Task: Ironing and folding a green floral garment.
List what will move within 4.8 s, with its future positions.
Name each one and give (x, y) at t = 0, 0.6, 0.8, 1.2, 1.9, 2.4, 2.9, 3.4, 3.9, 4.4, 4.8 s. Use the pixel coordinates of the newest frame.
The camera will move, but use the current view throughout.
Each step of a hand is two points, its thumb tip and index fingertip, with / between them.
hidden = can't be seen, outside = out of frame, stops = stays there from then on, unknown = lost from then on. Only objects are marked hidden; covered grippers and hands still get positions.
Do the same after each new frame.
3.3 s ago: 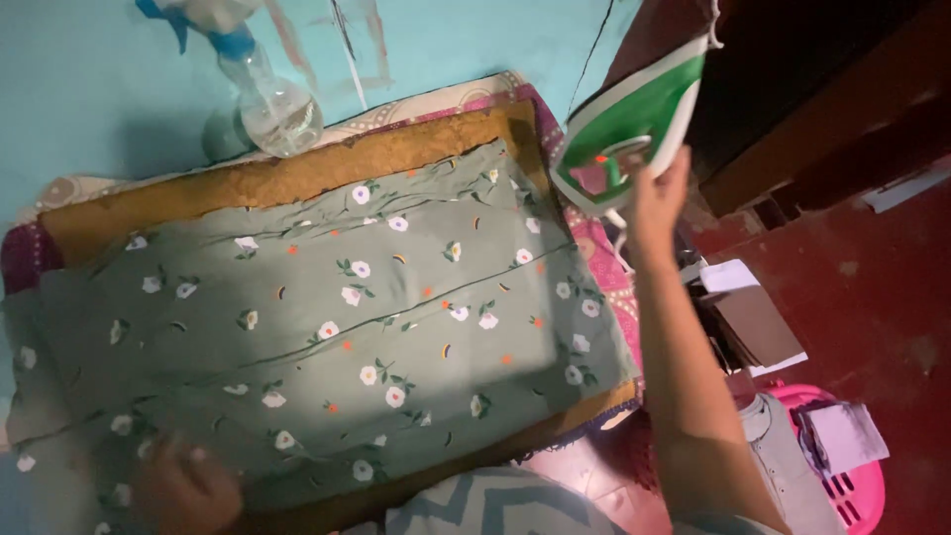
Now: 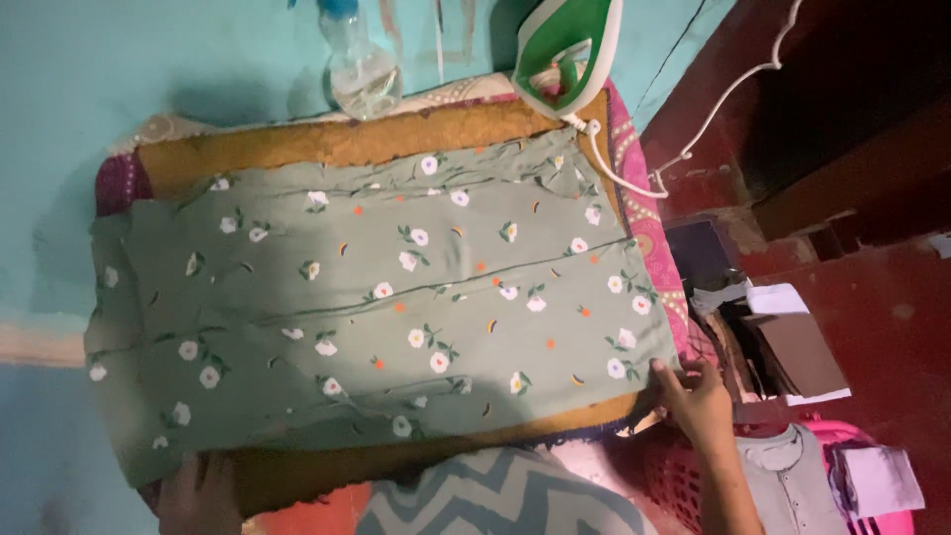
green and white iron: (568, 53) (568, 53) (568, 53) (568, 53) (568, 53) (568, 53) (568, 53) (568, 53) (615, 158) (551, 234) (528, 194)
green floral garment: (379, 305) (379, 308) (380, 305) (377, 331) (374, 342) (378, 351) (383, 339) (393, 329) (412, 319) (431, 314) (403, 312)
left hand: (196, 497)/(191, 486) (234, 432)/(253, 442) (230, 441)/(239, 443) (224, 500)/(248, 497) outside (156, 371)/(138, 356) (418, 228)/(407, 207) (436, 199)/(429, 186) (481, 195)/(480, 172) (566, 169)/(560, 159) (447, 178)/(444, 171)
right hand: (658, 370)/(685, 372) (644, 366)/(675, 356) (648, 367)/(677, 357) (652, 402)/(680, 387) (563, 351)/(581, 320) (572, 263)/(585, 248) (583, 182)/(590, 176) (548, 135)/(589, 107) (593, 175)/(628, 151) (524, 254)/(553, 236) (506, 204)/(534, 183)

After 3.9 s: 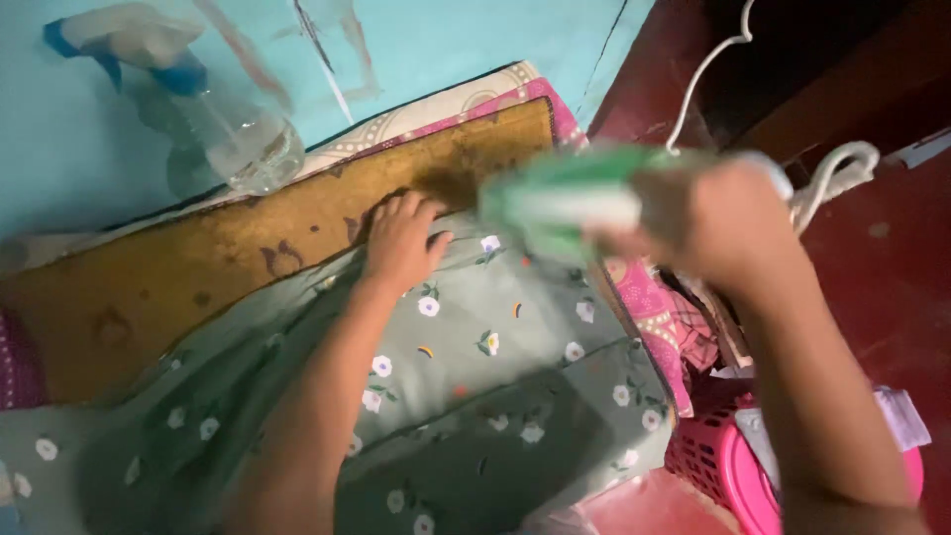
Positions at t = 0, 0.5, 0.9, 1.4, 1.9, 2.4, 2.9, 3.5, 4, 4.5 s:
green and white iron: (609, 205) (535, 291) (510, 235) (501, 232) (491, 233) (498, 333) (519, 225) (426, 249) stops
green floral garment: (386, 401) (408, 389) (373, 403) (352, 429) (356, 419) (354, 414) (352, 410) (359, 414) (389, 403) (401, 396)
left hand: (446, 235)/(441, 209) (544, 186)/(535, 174) (400, 229)/(396, 218) (338, 262)/(329, 259) (338, 252)/(325, 249) (341, 253)/(320, 247) (334, 250)/(315, 245) (297, 303)/(284, 272) (159, 384)/(145, 375) (141, 403)/(82, 397)
right hand: (584, 234)/(625, 194) (508, 322)/(539, 289) (477, 261)/(508, 225) (465, 263)/(501, 223) (461, 260)/(496, 223) (478, 370)/(506, 326) (498, 250)/(522, 192) (378, 295)/(411, 253) (367, 297)/(394, 247) (362, 291)/(400, 247)

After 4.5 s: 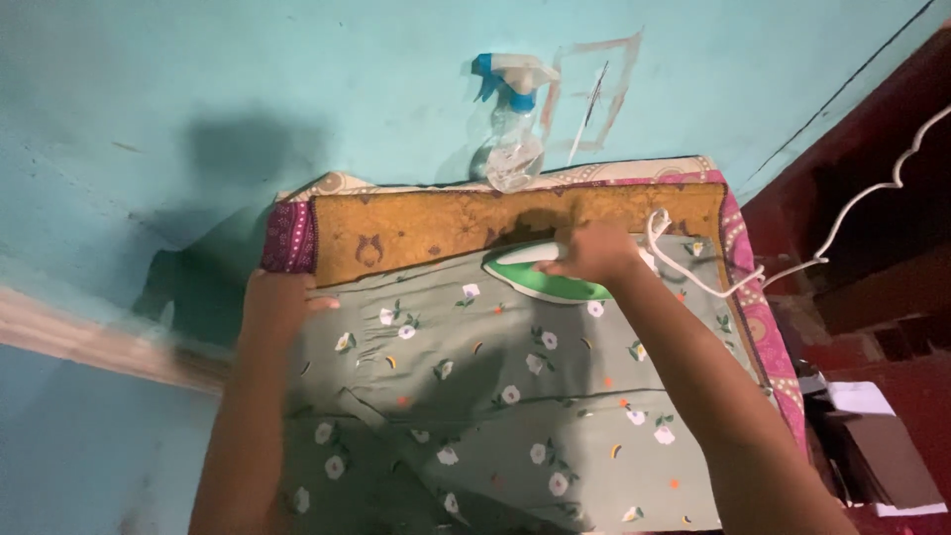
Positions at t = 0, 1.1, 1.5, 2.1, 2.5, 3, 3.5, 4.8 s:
green and white iron: (553, 270) (706, 279) (618, 296) (430, 362) (411, 380) (502, 332) (423, 324) (468, 296)
green floral garment: (505, 389) (485, 383) (485, 383) (511, 387) (517, 384) (503, 392) (498, 392) (468, 385)
left hand: (340, 310)/(304, 292) (573, 282)/(566, 244) (343, 319)/(340, 299) (246, 332)/(239, 335) (260, 314)/(252, 313) (340, 277)/(333, 277) (333, 273)/(320, 273) (350, 270)/(339, 266)
right hand: (537, 275)/(569, 254) (700, 260)/(734, 261) (594, 293)/(628, 260) (409, 384)/(444, 347) (385, 402)/(422, 362) (476, 345)/(502, 306) (401, 341)/(438, 311) (450, 300)/(476, 266)

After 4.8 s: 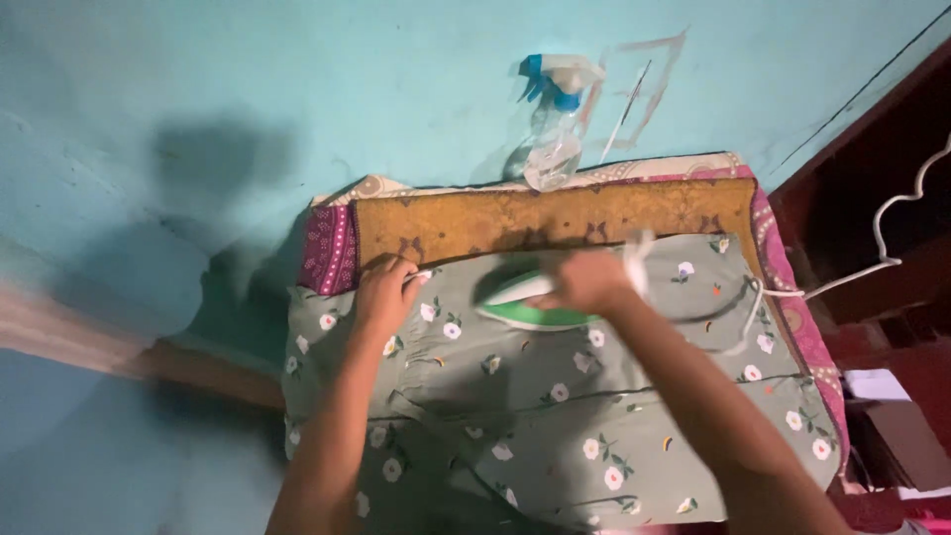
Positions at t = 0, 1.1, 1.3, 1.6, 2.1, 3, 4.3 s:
green and white iron: (547, 297) (650, 263) (654, 259) (610, 259) (773, 276) (567, 341) (640, 291)
green floral garment: (550, 386) (592, 376) (592, 376) (592, 376) (592, 376) (592, 376) (599, 384)
left hand: (426, 275)/(414, 270) (503, 295)/(489, 256) (503, 294)/(486, 253) (492, 287)/(483, 252) (493, 288)/(484, 257) (417, 353)/(405, 323) (460, 277)/(448, 271)
right hand: (532, 302)/(551, 268) (626, 269)/(645, 245) (635, 260)/(662, 237) (590, 266)/(614, 246) (744, 263)/(774, 255) (548, 354)/(567, 320) (616, 289)/(647, 275)

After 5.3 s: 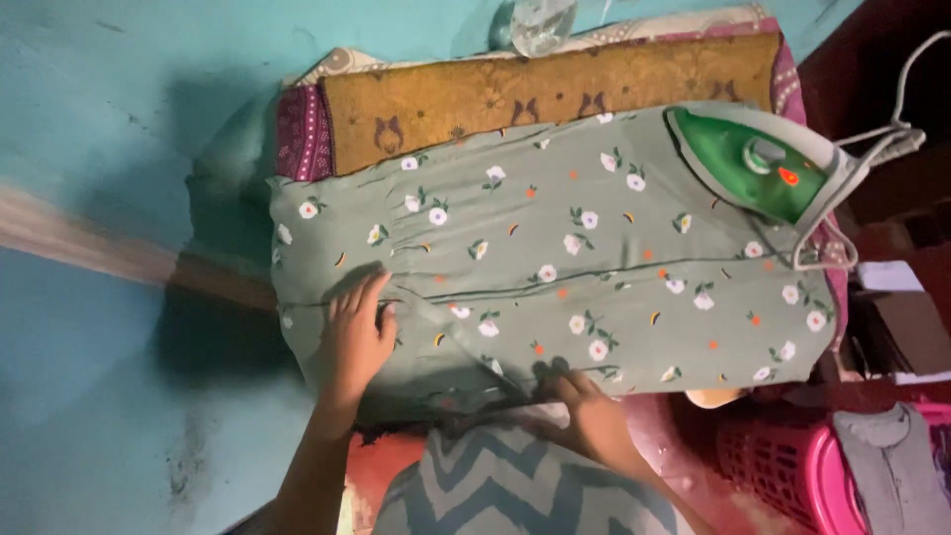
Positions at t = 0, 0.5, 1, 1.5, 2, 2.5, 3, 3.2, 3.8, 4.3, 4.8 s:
green and white iron: (755, 160) (755, 160) (755, 160) (755, 160) (755, 160) (755, 160) (755, 160) (733, 159) (735, 182) (796, 120) (765, 59)
green floral garment: (542, 270) (538, 285) (540, 279) (540, 285) (539, 285) (524, 277) (524, 277) (524, 277) (524, 277) (524, 277) (531, 263)
left hand: (388, 309)/(383, 275) (398, 307)/(398, 296) (394, 313)/(397, 294) (401, 309)/(397, 301) (392, 312)/(398, 300) (445, 344)/(439, 302) (469, 334)/(460, 289) (516, 333)/(508, 284) (522, 282)/(507, 238) (538, 240)/(529, 205) (567, 168)/(569, 149)
right hand: (540, 421)/(543, 390) (509, 426)/(524, 401) (565, 394)/(567, 386) (594, 270)/(590, 264) (592, 250)/(575, 241) (605, 315)/(640, 271) (700, 206)/(737, 166) (726, 144)/(764, 124) (690, 193)/(723, 177) (771, 115)/(811, 102) (750, 81)/(771, 38)

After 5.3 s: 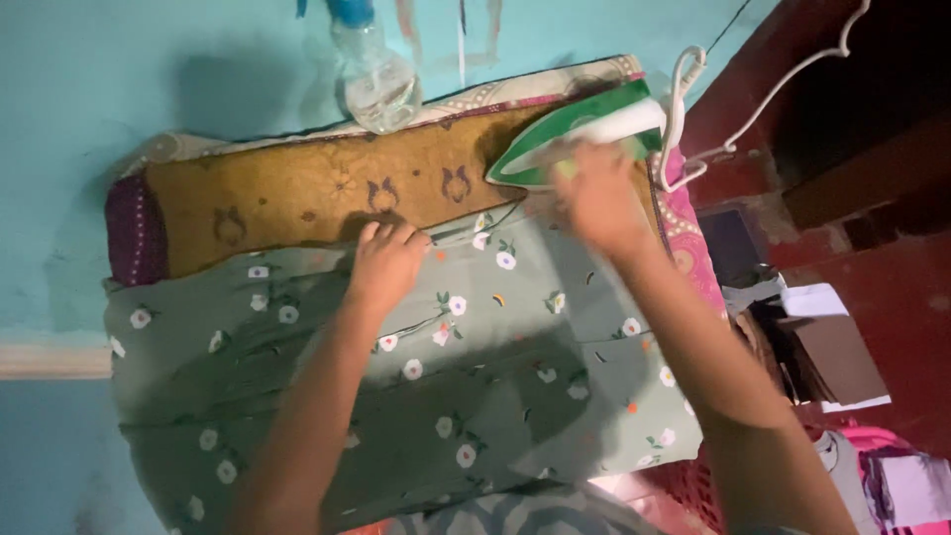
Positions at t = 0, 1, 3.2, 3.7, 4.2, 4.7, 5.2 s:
green and white iron: (576, 137) (542, 178) (496, 189) stops
green floral garment: (413, 364) (409, 373) (446, 383) (419, 382) (422, 376) (415, 396) (418, 409)
left hand: (425, 252)/(425, 241) (435, 294)/(438, 282) outside outside (310, 479)/(300, 449) (218, 420)/(209, 410) (232, 407)/(214, 394)
right hand: (536, 205)/(533, 160) (563, 168)/(557, 124) unknown

